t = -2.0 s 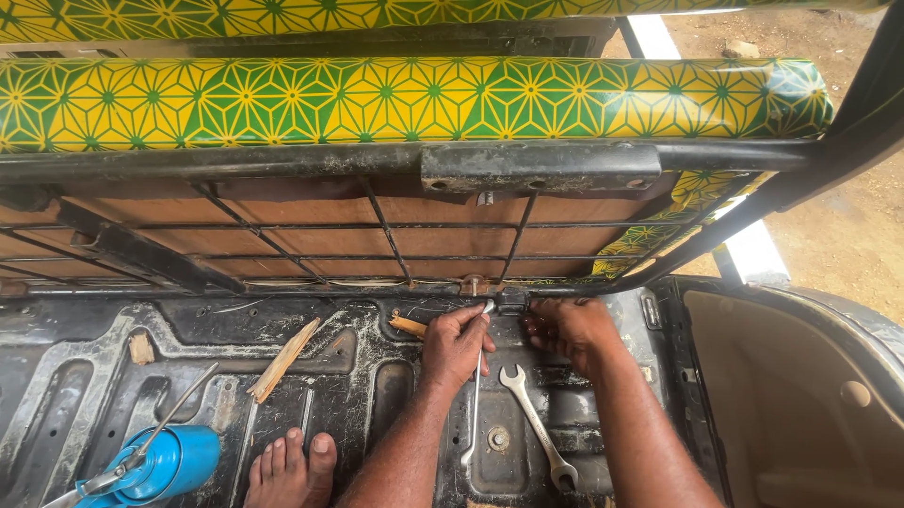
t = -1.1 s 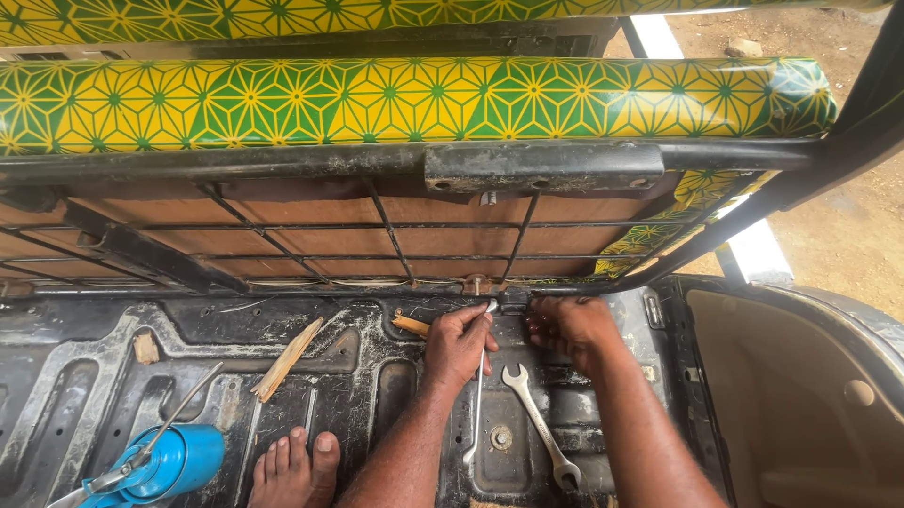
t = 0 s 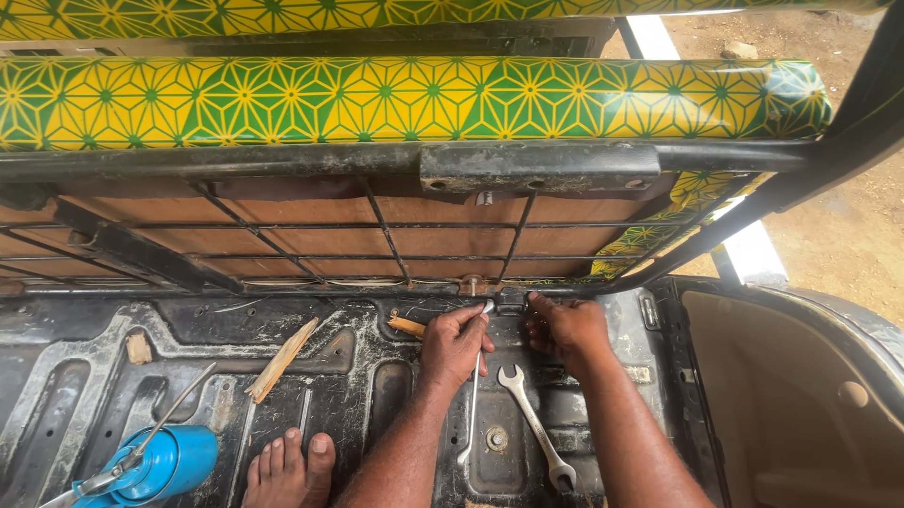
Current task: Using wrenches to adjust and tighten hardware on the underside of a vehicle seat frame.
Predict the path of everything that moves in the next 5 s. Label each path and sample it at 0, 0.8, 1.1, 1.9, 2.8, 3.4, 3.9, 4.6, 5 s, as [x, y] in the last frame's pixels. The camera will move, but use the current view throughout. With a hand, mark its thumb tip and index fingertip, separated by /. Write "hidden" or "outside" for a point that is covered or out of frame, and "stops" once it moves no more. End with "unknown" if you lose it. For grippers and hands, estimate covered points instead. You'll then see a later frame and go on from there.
long silver ring wrench: [475, 384] [477, 383] [478, 382] [485, 380] [488, 341] [491, 338] [473, 381] [484, 384] [462, 356]
silver open-end wrench: [537, 426] [537, 426] [537, 426] [537, 426] [555, 353] stops
left hand: [485, 316]/[487, 307] [486, 317]/[487, 307] [486, 317]/[488, 305] [492, 321]/[489, 304] [488, 308]/[493, 308] [491, 305]/[494, 308] [488, 327]/[485, 302] [500, 329]/[491, 311] [485, 315]/[482, 307]
right hand: [533, 295]/[536, 309] [536, 299]/[533, 306] [532, 298]/[533, 309] [511, 367]/[540, 364] [533, 344]/[542, 326] [541, 332]/[545, 304] [537, 325]/[540, 312] stops

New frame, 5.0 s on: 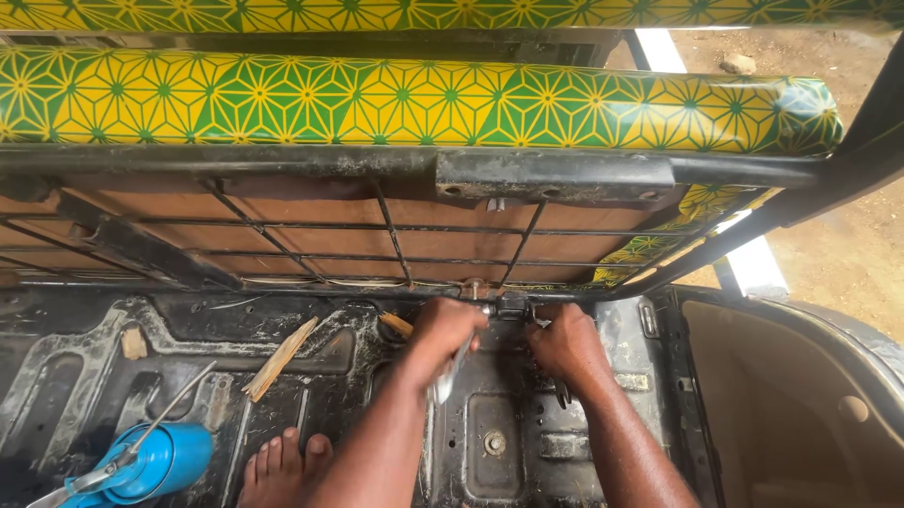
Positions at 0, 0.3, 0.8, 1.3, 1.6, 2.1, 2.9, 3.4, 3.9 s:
long silver ring wrench: [458, 357] [478, 307] [465, 357] [472, 385] [470, 334] [477, 390] [476, 389] [476, 329] [468, 374]
left hand: [481, 316]/[478, 309] [495, 309]/[490, 312] [483, 319]/[483, 310] [488, 337]/[483, 306] [488, 313]/[489, 305] [488, 338]/[483, 308] [489, 340]/[480, 310] [494, 316]/[489, 317] [484, 326]/[482, 312]

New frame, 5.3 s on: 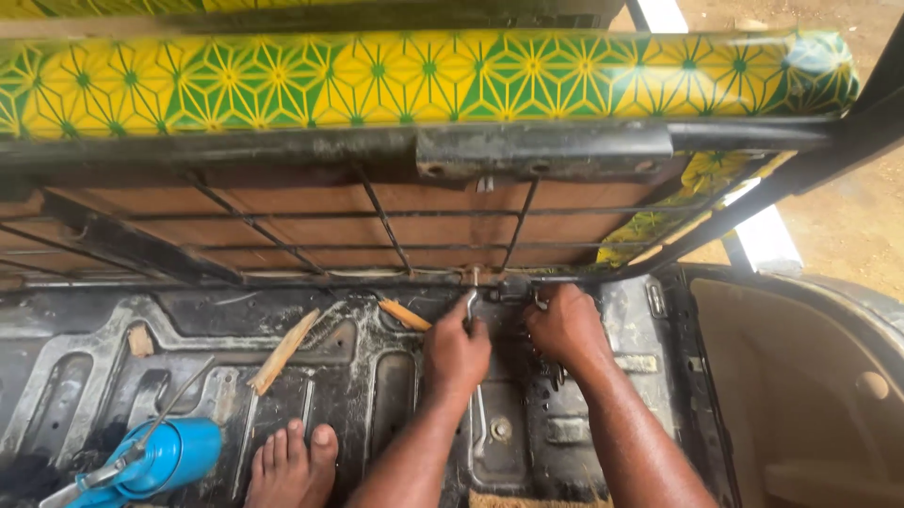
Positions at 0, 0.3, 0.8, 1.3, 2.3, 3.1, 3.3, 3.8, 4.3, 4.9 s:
long silver ring wrench: [473, 370] [473, 338] [469, 376] [485, 366] [485, 380] [490, 371] [481, 377] [473, 316] [474, 362] [484, 379]
left hand: [480, 317]/[473, 293] [489, 308]/[489, 316] [476, 314]/[470, 292] [494, 316]/[485, 295] [498, 321]/[485, 297] [498, 326]/[495, 316] [490, 334]/[476, 298] [495, 304]/[492, 305] [485, 318]/[477, 293] [493, 338]/[480, 300]

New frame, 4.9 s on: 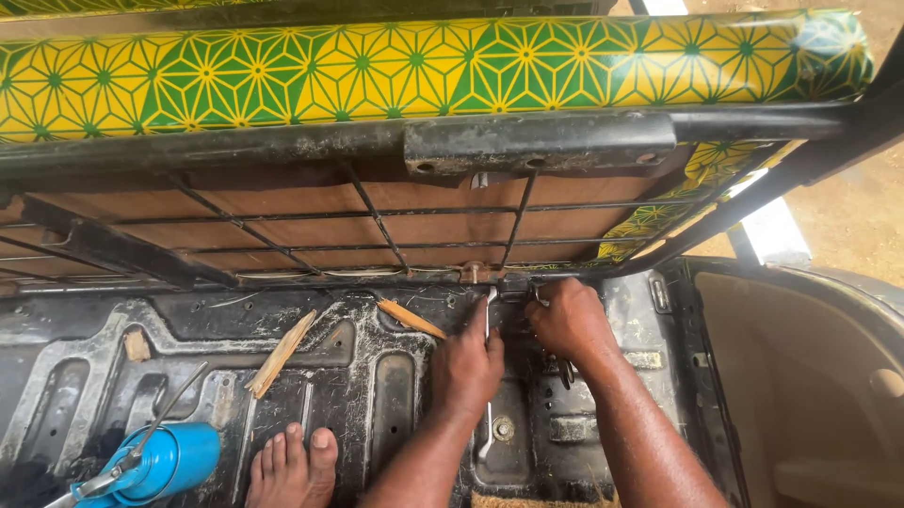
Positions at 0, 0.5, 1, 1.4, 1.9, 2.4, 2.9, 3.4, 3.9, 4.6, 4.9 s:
long silver ring wrench: [489, 374] [464, 292] [474, 370] [458, 293] [481, 373] [465, 289] [486, 375] [478, 316] [487, 371] [473, 331] [487, 339]
left hand: [496, 332]/[481, 295] [489, 293]/[486, 295] [483, 321]/[472, 288] [485, 296]/[480, 297] [492, 337]/[477, 297] [491, 293]/[484, 296] [492, 334]/[483, 291] [493, 301]/[492, 304] [501, 339]/[488, 319] [487, 297]/[490, 305] [503, 309]/[492, 299]

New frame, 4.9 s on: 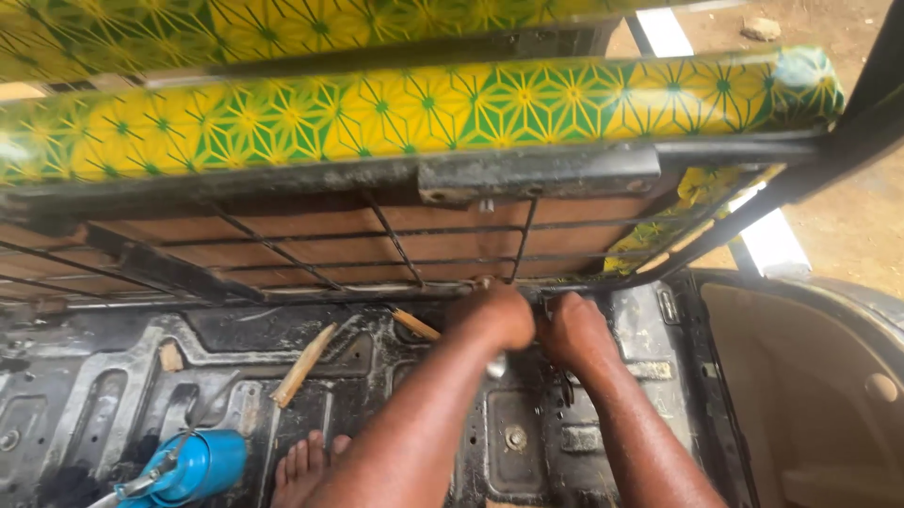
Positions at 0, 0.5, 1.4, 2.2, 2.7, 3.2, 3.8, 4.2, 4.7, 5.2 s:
long silver ring wrench: [497, 346] [496, 374] [493, 338] [498, 370] [482, 342] [499, 345] [489, 372] [503, 365] [499, 359] [495, 370]
left hand: [513, 316]/[502, 307] [506, 380]/[483, 325] [509, 324]/[507, 325] [505, 381]/[484, 335] [499, 331]/[503, 338] [512, 346]/[503, 337] [500, 376]/[486, 339] [504, 371]/[502, 367] [511, 363]/[490, 346] [497, 354]/[490, 347]

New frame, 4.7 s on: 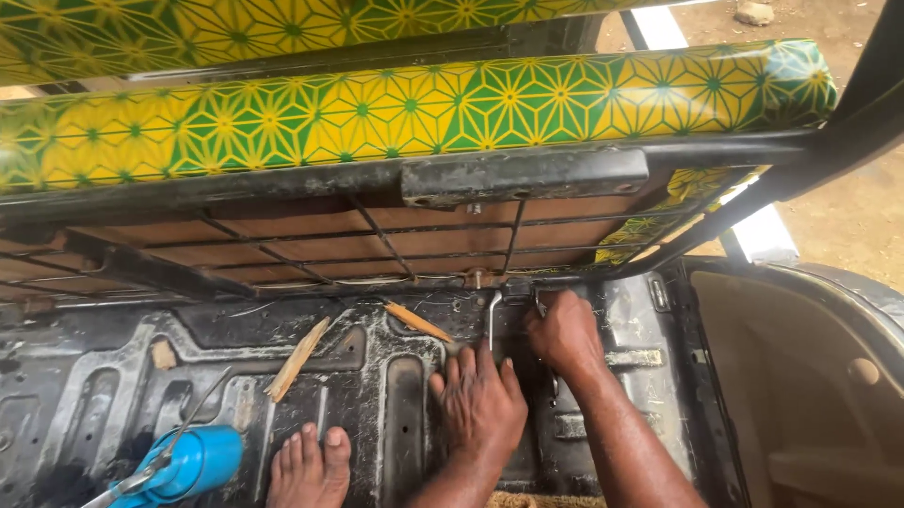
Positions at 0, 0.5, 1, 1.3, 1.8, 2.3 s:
left hand: [503, 364]/[481, 347] [489, 355]/[482, 347] [494, 374]/[484, 353] [503, 373]/[480, 345] [495, 347]/[491, 353] [497, 376]/[480, 343]

